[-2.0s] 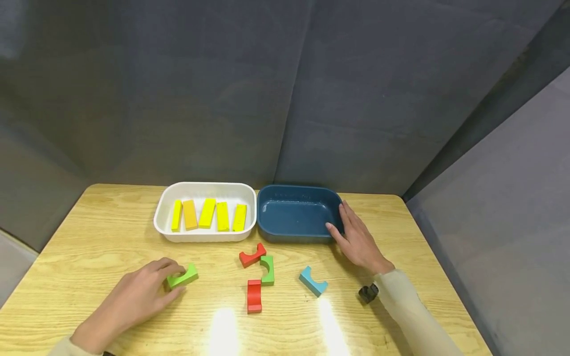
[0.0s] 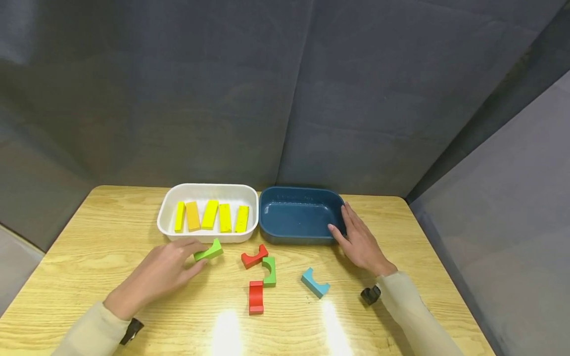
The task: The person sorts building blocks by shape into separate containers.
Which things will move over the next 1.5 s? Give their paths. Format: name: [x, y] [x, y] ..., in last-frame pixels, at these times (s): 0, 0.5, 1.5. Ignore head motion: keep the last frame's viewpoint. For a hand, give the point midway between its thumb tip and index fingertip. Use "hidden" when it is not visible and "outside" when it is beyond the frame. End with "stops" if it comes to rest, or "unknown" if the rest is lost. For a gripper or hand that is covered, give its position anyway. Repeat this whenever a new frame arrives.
light green arch block: [208, 251] [238, 228] [281, 213]
left hand: [219, 253] [245, 231] [288, 215]

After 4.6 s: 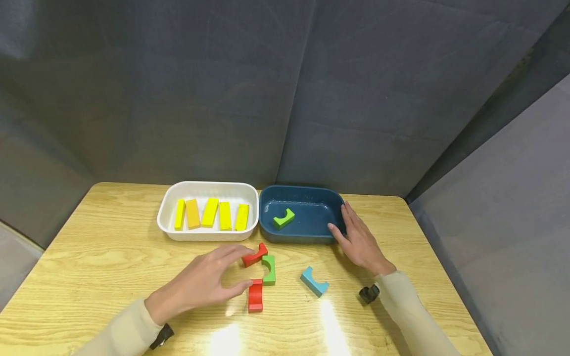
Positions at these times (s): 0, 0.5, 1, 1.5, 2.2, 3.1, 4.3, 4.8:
red arch block: [256, 296] [256, 296] [256, 296] [255, 295] [255, 295] [252, 290] [265, 252] [277, 226]
left hand: [262, 265] [266, 285] [265, 291] [265, 291] [265, 291] [261, 285] [276, 251] [286, 225]

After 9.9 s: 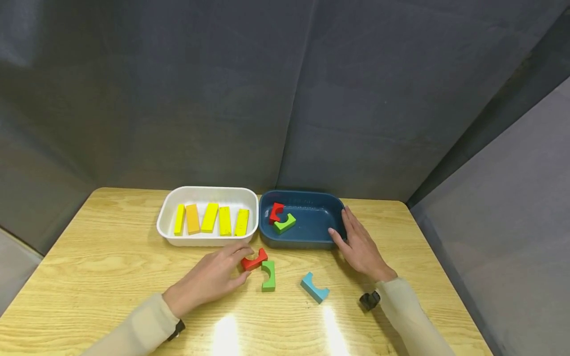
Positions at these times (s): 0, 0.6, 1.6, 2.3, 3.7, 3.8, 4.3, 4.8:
red arch block: [255, 261] [255, 261] [254, 261] [251, 264] [247, 269] [249, 266] [271, 263] [283, 246]
left hand: [261, 260] [263, 261] [260, 263] [257, 265] [253, 271] [255, 268] [276, 265] [286, 249]

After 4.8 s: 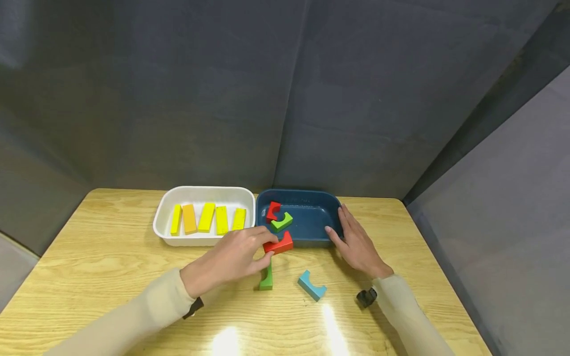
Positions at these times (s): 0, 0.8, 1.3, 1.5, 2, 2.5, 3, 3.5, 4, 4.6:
red arch block: [279, 244] [284, 223] [285, 222] [284, 222] [274, 229] stops
left hand: [283, 248] [288, 225] [291, 225] [290, 224] [291, 226] [287, 227] [283, 232] [280, 237] [273, 248] [270, 262]

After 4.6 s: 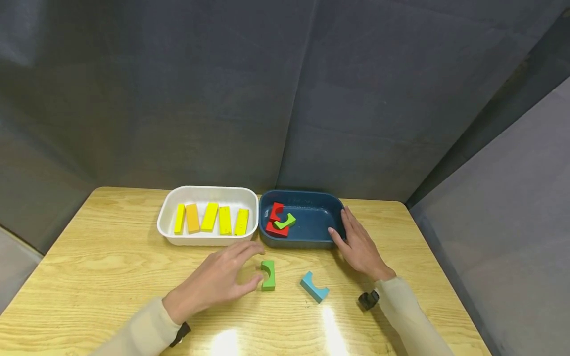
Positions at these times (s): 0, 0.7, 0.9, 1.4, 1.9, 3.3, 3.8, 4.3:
green arch block: [270, 276] [270, 276] [270, 276] [270, 276] [270, 274] [272, 271] [287, 254] [302, 234]
left hand: [273, 262] [279, 270] [279, 270] [280, 271] [278, 271] [280, 268] [295, 251] [308, 234]

